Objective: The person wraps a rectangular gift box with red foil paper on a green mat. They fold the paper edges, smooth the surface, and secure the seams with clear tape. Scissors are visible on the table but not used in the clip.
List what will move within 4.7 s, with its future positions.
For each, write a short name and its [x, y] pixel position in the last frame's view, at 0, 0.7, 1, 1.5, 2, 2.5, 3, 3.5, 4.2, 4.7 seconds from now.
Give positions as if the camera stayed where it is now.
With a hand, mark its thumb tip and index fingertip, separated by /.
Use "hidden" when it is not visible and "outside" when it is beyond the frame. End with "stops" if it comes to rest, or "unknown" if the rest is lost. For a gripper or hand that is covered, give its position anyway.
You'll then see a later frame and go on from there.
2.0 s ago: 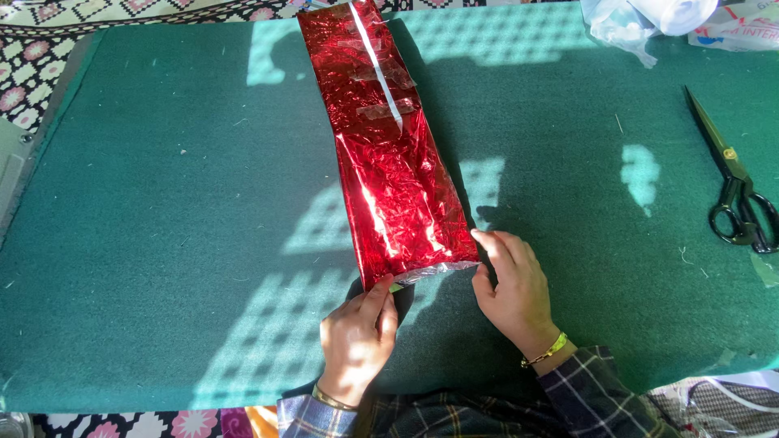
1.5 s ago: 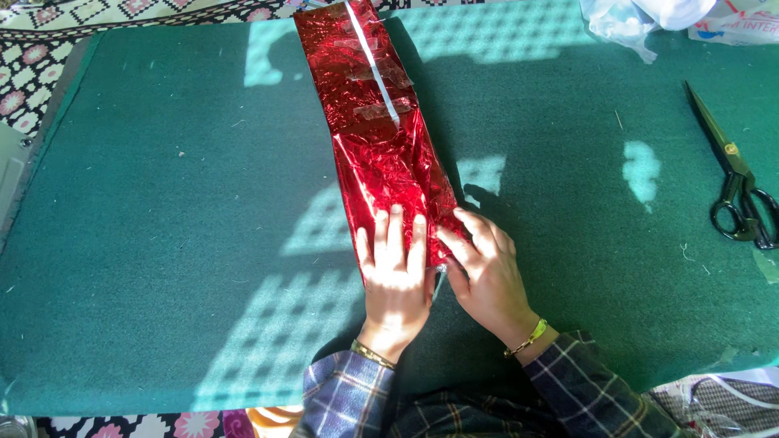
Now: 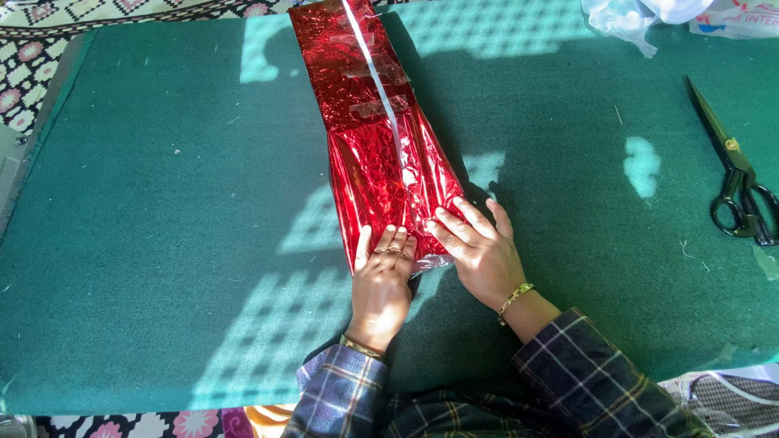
left hand: [402, 265]/[412, 242] [407, 279]/[424, 251] [385, 292]/[407, 256] [353, 236]/[323, 217] [373, 210]/[335, 203] [357, 165]/[323, 167] [365, 172]/[341, 164] [372, 169]/[349, 169] [365, 184]/[353, 186] [371, 185]/[343, 177]
right hand: [453, 246]/[432, 230] [457, 250]/[434, 233] [471, 256]/[448, 232] [475, 227]/[483, 200] [431, 222]/[474, 180] [437, 159]/[466, 140] [415, 167]/[435, 151] [407, 164]/[440, 151] [416, 165]/[424, 161] [411, 163]/[437, 142]

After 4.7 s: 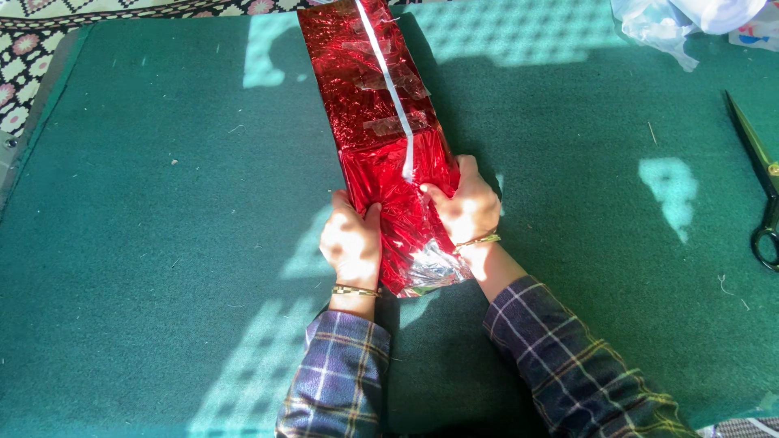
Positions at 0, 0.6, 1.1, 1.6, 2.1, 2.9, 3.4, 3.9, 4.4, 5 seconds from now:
left hand: [378, 206]/[348, 197] [374, 200]/[339, 178] [427, 218]/[414, 191] [428, 224]/[416, 210] [424, 230]/[418, 212] [418, 235]/[417, 227] [406, 223]/[403, 202] [420, 198]/[407, 172] [421, 196]/[406, 166] [435, 196]/[418, 168]
right hand: [424, 185]/[454, 161] [428, 188]/[474, 152] [418, 194]/[476, 142] [419, 197]/[478, 143] [430, 208]/[429, 191] [408, 220]/[400, 206] [415, 217]/[403, 204] [416, 228]/[410, 214] [415, 236]/[411, 207] [414, 242]/[410, 220]

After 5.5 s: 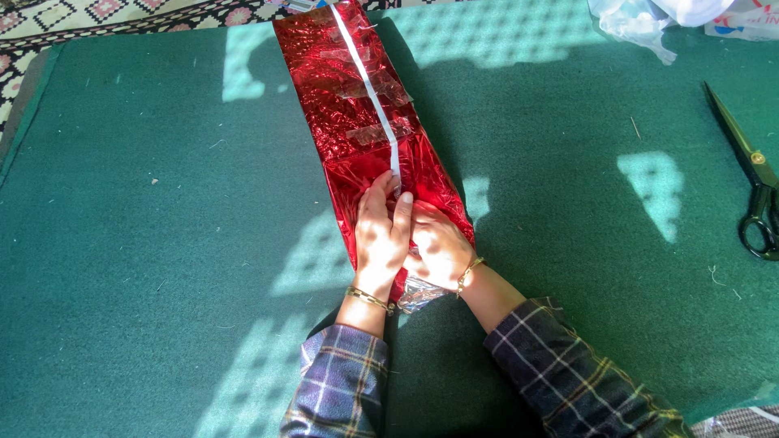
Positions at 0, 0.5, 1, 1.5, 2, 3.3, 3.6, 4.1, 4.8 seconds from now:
left hand: [406, 193]/[391, 173] [396, 188]/[393, 183] [397, 191]/[394, 182] [400, 195]/[394, 183] [407, 199]/[398, 183] [408, 201]/[402, 185] [408, 202]/[402, 184] [407, 203]/[402, 184] [391, 200]/[388, 171]
right hand: [399, 253]/[391, 227] [416, 241]/[416, 216] [447, 274]/[460, 233] [474, 279]/[459, 257] [464, 307]/[455, 287] [452, 269]/[460, 230] [446, 279]/[440, 237] [440, 283]/[421, 226] [425, 277]/[409, 215]

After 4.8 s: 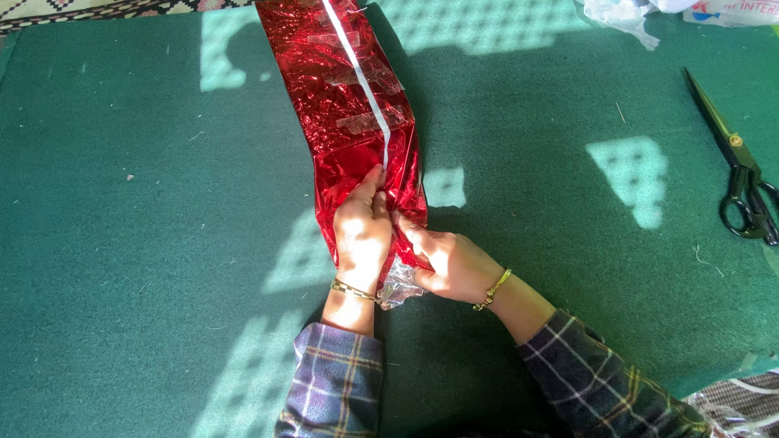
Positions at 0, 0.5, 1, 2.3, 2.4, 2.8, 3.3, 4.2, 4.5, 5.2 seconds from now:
left hand: [380, 195]/[376, 165] [370, 192]/[379, 170] [400, 197]/[402, 168] [401, 200]/[392, 199] [400, 201]/[392, 200] [400, 200]/[394, 202] [395, 194]/[386, 176] [400, 204]/[389, 173] stops
right hand: [417, 271]/[399, 209] [417, 274]/[403, 211] [416, 275]/[412, 222] [409, 213]/[410, 193] [409, 214]/[407, 191] [408, 203]/[402, 166] [408, 204]/[399, 166] [407, 202]/[403, 188] [407, 201]/[402, 187] [417, 207]/[406, 185]

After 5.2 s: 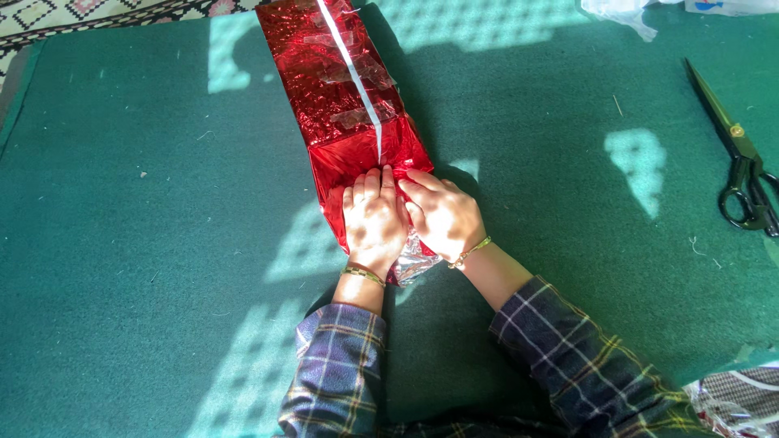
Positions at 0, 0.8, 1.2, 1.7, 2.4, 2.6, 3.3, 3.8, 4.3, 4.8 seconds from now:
red foil wrapped gift box: [358, 134] [343, 138] [338, 132] [351, 132] stops
strip of clear tape: [772, 251] [772, 251] [772, 251] [772, 251] [772, 251] hidden hidden hidden [727, 228] [564, 229]
left hand: [401, 197]/[385, 167] [402, 206]/[373, 164] [434, 204]/[442, 175] [640, 254]/[659, 243] [694, 281]/[702, 275] [689, 277]/[696, 271] [672, 270]/[678, 263] [664, 265]/[670, 258] [638, 250]/[644, 239] [552, 239]/[556, 230]
right hand: [413, 202]/[402, 180] [462, 246]/[455, 225] [520, 253]/[517, 232] [723, 290]/[725, 279] outside [750, 224]/[763, 224] [737, 218]/[743, 218] [760, 217]/[758, 218] [730, 212]/[723, 213] [576, 211]/[566, 213]

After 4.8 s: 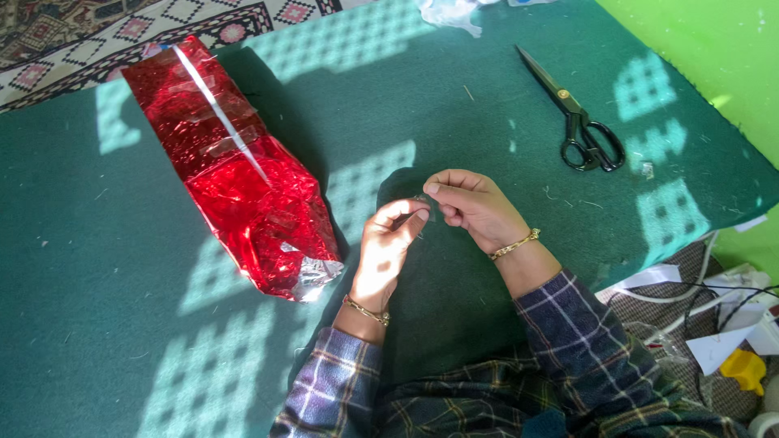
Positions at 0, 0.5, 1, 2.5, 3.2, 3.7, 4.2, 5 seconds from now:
red foil wrapped gift box: [229, 164] [229, 164] [249, 164] [270, 159] stops
strip of clear tape: [425, 203] [357, 215] [303, 198] [282, 184] [272, 184] [259, 182] [258, 180] [266, 179]
left hand: [425, 215]/[428, 207] [359, 232]/[359, 222] [284, 216]/[280, 186] [303, 219]/[294, 205] [319, 224]/[295, 198] [309, 221]/[294, 201] [302, 219]/[294, 198] [304, 220]/[293, 193]
right hand: [432, 186]/[427, 190] [361, 193]/[357, 197] [313, 179]/[310, 183] [299, 168]/[297, 167] [282, 172]/[286, 167] [265, 174]/[276, 168] [268, 174]/[283, 175] [277, 171]/[293, 171]

